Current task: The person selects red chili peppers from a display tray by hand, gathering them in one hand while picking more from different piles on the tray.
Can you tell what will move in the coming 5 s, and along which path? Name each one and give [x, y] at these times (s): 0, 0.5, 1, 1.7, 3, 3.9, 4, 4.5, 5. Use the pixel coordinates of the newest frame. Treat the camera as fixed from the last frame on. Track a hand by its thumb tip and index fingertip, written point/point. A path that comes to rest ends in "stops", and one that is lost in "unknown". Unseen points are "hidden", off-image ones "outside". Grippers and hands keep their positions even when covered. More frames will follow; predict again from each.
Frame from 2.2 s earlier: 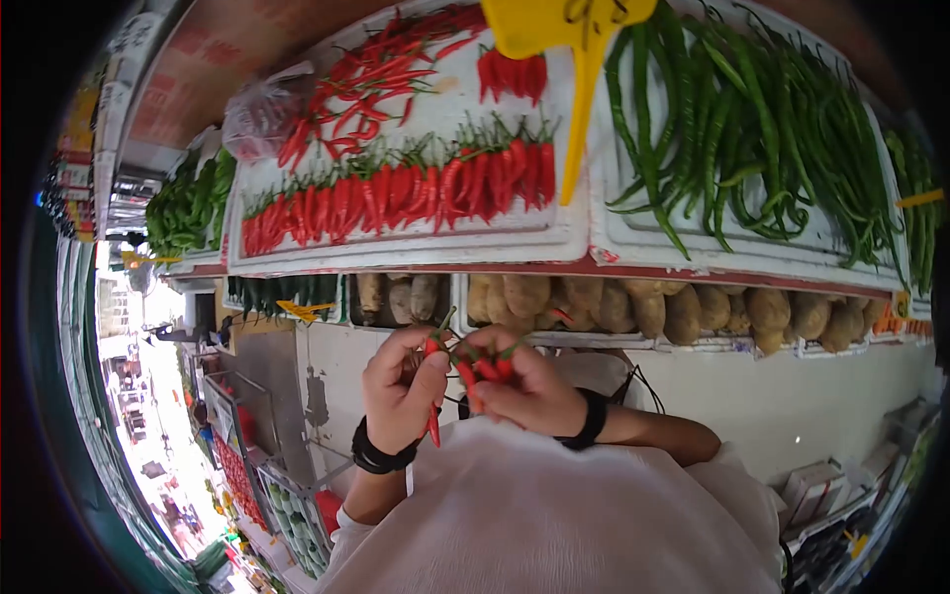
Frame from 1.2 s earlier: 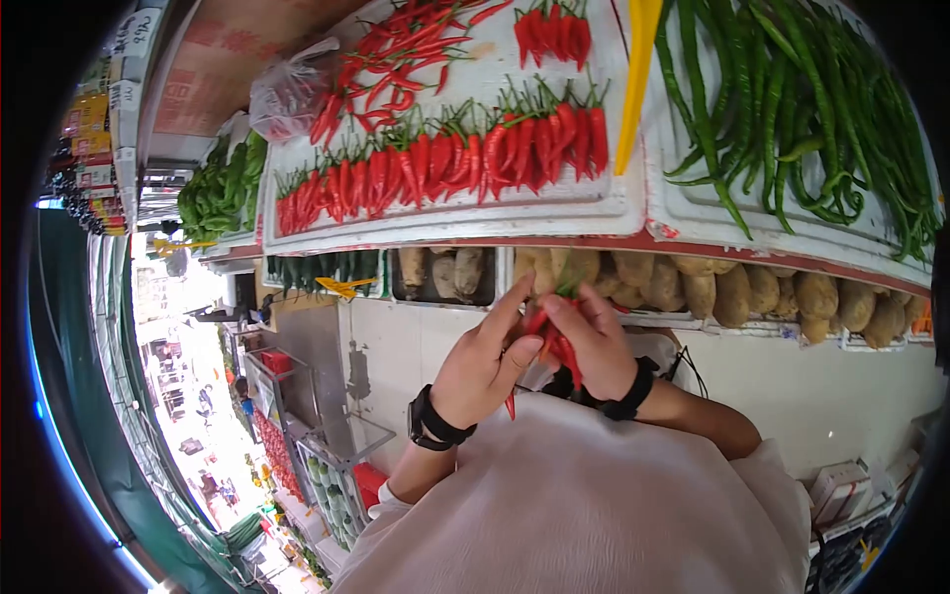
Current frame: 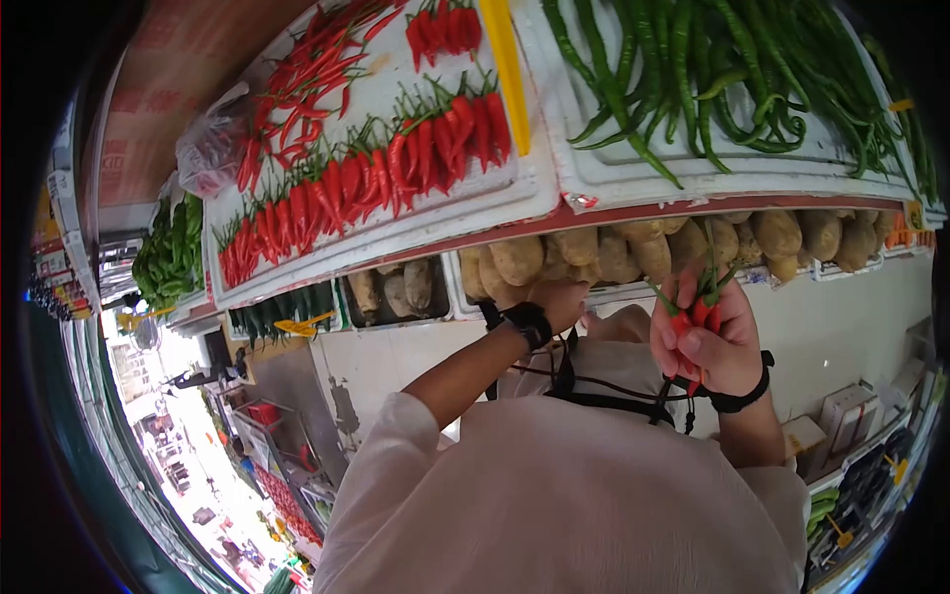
bunch of red chili peppers: [693, 327] [713, 328] [704, 333] [624, 355] [572, 324] [551, 319] [546, 319] [557, 326] [576, 307]
red chili pepper: hidden hidden hidden hidden [339, 56] [399, 55] [399, 55] hidden hidden
left hand: [581, 305]/[580, 296] [598, 297]/[597, 292] [575, 343]/[570, 335] [392, 36]/[390, 51] [320, 32]/[323, 42] [379, 54]/[378, 60] [380, 57]/[376, 60] [398, 59]/[390, 68] [371, 39]/[372, 41]
right hand: [682, 338]/[686, 300] [705, 333]/[708, 299] [691, 348]/[692, 301] [610, 360]/[599, 313] [554, 310]/[545, 266] [524, 322]/[518, 284] [517, 325]/[515, 285] [528, 332]/[527, 292] [542, 312]/[551, 271]

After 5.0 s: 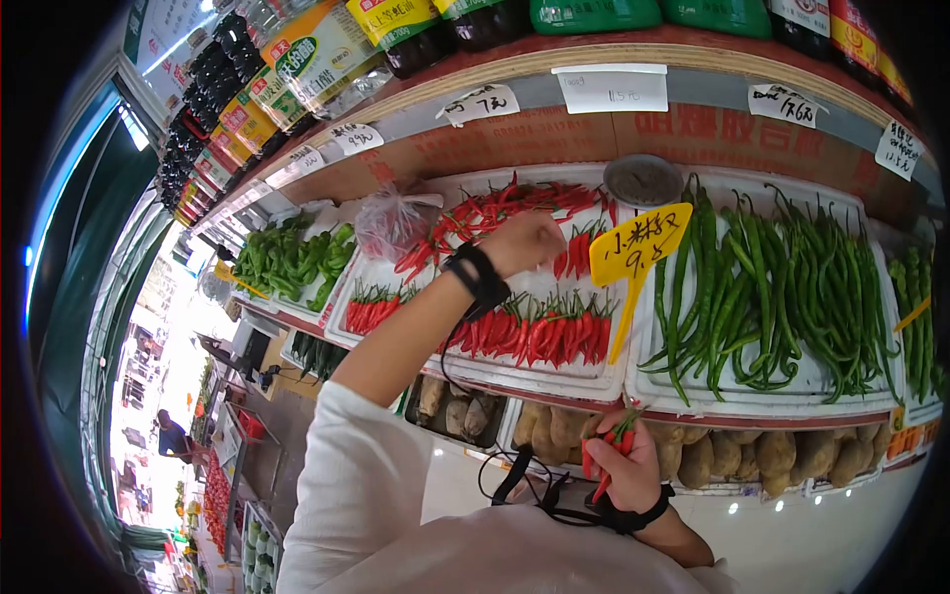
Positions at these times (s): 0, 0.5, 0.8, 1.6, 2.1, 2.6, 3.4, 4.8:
red chili pepper: hidden [585, 388] [548, 270] hidden hidden hidden hidden hidden
red chili pepper: hidden hidden hidden hidden [574, 329] [559, 262] hidden hidden
left hand: [559, 255]/[558, 254] [585, 400]/[577, 383] [556, 263]/[549, 264] [590, 356]/[581, 353] [567, 349]/[561, 342] [560, 253]/[548, 257] [597, 413]/[597, 405] [554, 439]/[558, 422]
right hand: [592, 446]/[604, 427] [613, 412]/[624, 402] [606, 431]/[614, 405] [606, 427]/[610, 404] [626, 402]/[626, 381] [626, 424]/[617, 415] [608, 409]/[609, 408] [606, 431]/[609, 413]

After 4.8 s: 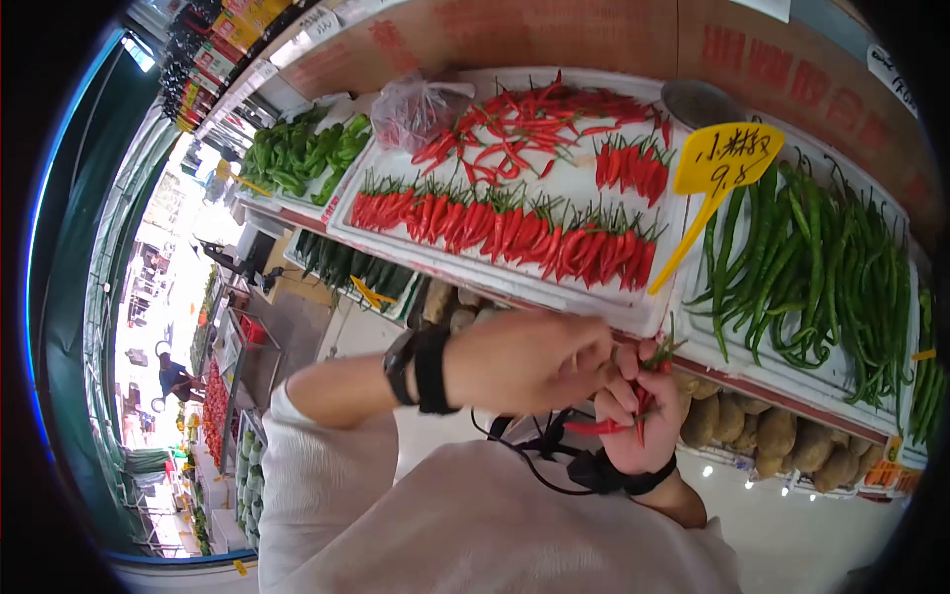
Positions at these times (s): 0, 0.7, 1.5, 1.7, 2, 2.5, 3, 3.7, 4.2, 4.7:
bunch of red chili peppers: [631, 401] [626, 397] [651, 433] [650, 416] [636, 392] [625, 394] [636, 404] [626, 393] stops
left hand: [588, 377]/[595, 355] [523, 287]/[519, 279] [630, 159]/[612, 170] [643, 221]/[629, 222] [620, 406]/[613, 379] [591, 197]/[580, 198] [592, 161]/[583, 169] [547, 144]/[555, 136] [579, 143]/[586, 134] [628, 158]/[636, 154]
right hand: [646, 376]/[653, 355] [647, 373]/[645, 356] [665, 413]/[661, 403] [653, 416]/[662, 389] [634, 393]/[645, 361] [629, 392]/[642, 350] [631, 404]/[643, 361] [613, 400]/[624, 360] [609, 401]/[620, 362] [611, 400]/[618, 365]

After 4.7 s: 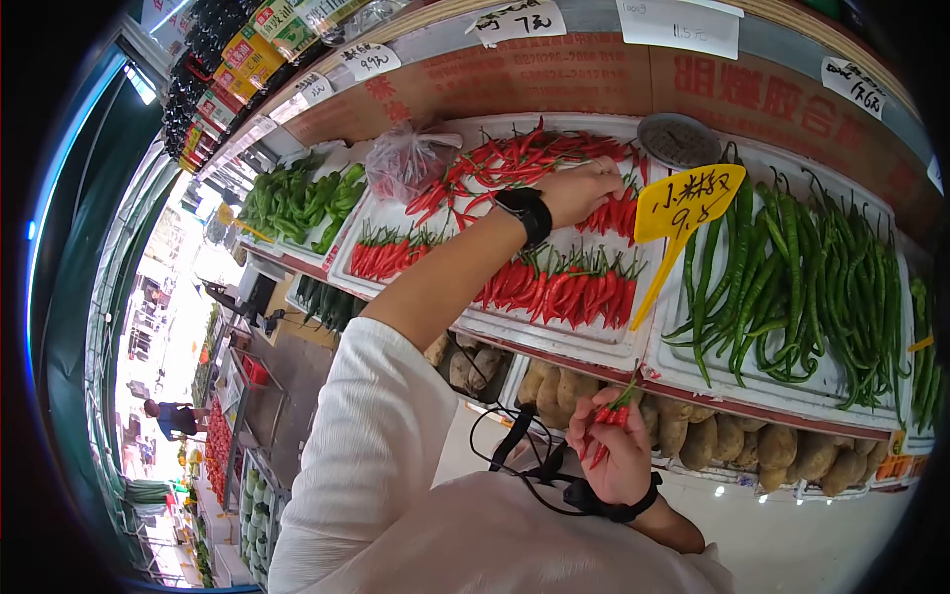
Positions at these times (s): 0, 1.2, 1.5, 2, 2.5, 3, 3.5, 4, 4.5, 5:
bunch of red chili peppers: [607, 426] [599, 427] [600, 426] [602, 425] [605, 424] [605, 424] [600, 429] [606, 434] [539, 407] [434, 387]
left hand: [606, 201]/[612, 196] [554, 181]/[534, 179] [585, 199]/[556, 206] [570, 195]/[564, 201] [555, 177]/[556, 175] [551, 165]/[544, 166] [547, 161]/[545, 170] [578, 173]/[572, 174] [495, 433]/[503, 361] [413, 353]/[440, 340]
right hand: [596, 431]/[601, 399] [592, 423]/[592, 398] [593, 422]/[593, 398] [595, 419]/[595, 396] [597, 420]/[599, 394] [597, 420]/[599, 395] [591, 426]/[593, 399] [599, 438]/[602, 403] [514, 412]/[515, 375] [417, 386]/[410, 342]

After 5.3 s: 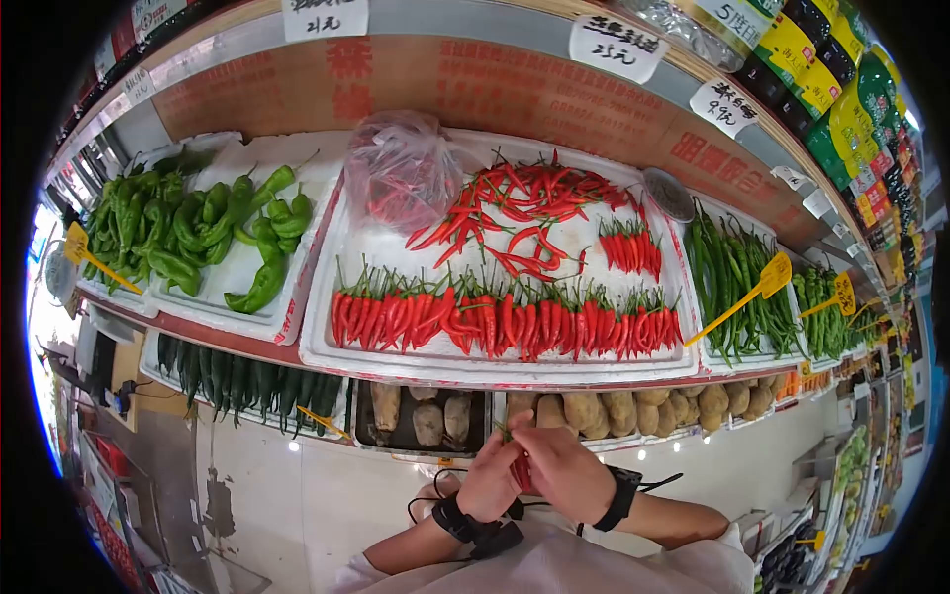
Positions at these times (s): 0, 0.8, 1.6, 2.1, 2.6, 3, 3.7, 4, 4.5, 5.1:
bunch of red chili peppers: [521, 469] [479, 490] [453, 471] [459, 463] [467, 458] [453, 475] [447, 475] [452, 471] [470, 463] [451, 463]
left hand: [515, 442]/[530, 417] [482, 467]/[504, 453] [458, 450]/[477, 442] [466, 452]/[478, 416] [474, 446]/[488, 415] [462, 454]/[479, 435] [456, 458]/[473, 444] [462, 456]/[478, 443] [482, 455]/[500, 440] [474, 464]/[468, 455]
right hand: [533, 468]/[523, 432] [596, 254]/[610, 262] [601, 239]/[618, 238] [520, 371]/[533, 359] [485, 463]/[499, 442] [600, 259]/[605, 264] [607, 241]/[617, 236] [556, 330]/[566, 325] [494, 484]/[498, 453] [669, 247]/[674, 240]

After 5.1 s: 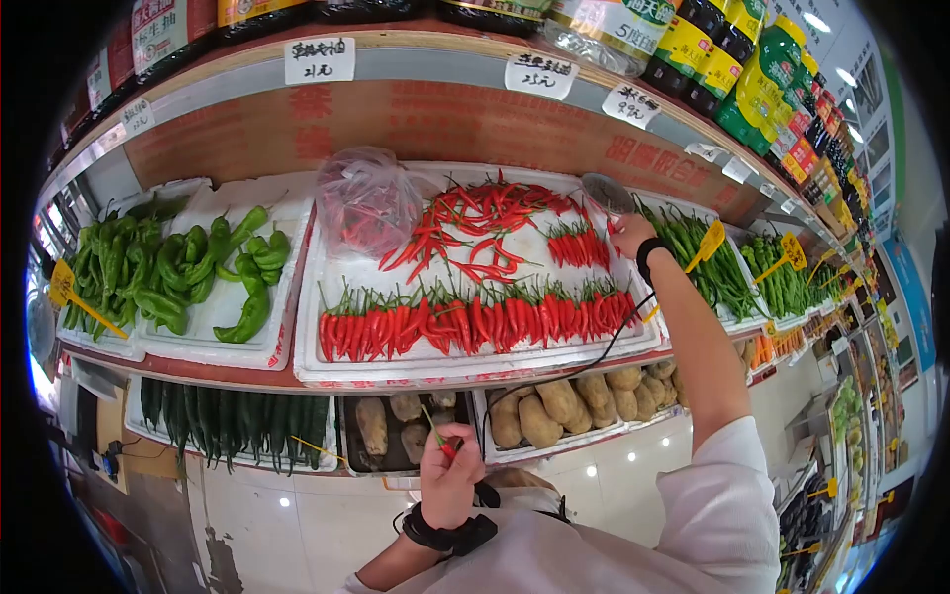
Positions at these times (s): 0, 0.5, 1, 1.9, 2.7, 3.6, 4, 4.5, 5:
bunch of red chili peppers: [450, 447] [442, 453] [440, 456] [428, 457] [427, 455] [429, 445] [437, 452] [446, 461] [456, 470]
handful of red chili peppers: [488, 260] [488, 260] [478, 263] [467, 250] hidden [527, 191] [468, 436] [442, 439] [440, 458]
left hand: [471, 445]/[465, 437] [467, 453]/[458, 445] [464, 454]/[459, 445] [449, 455]/[443, 445] [447, 452]/[442, 443] [449, 443]/[448, 433] [433, 417]/[479, 402] [441, 428]/[463, 421] [441, 439]/[461, 446]
right hand: [613, 238]/[617, 231] [605, 228]/[612, 228] [499, 272]/[500, 244] [477, 264]/[472, 227] [481, 252]/[473, 224] [528, 186]/[527, 177] [472, 441]/[464, 426] [451, 452]/[442, 415] [506, 323]/[502, 301]

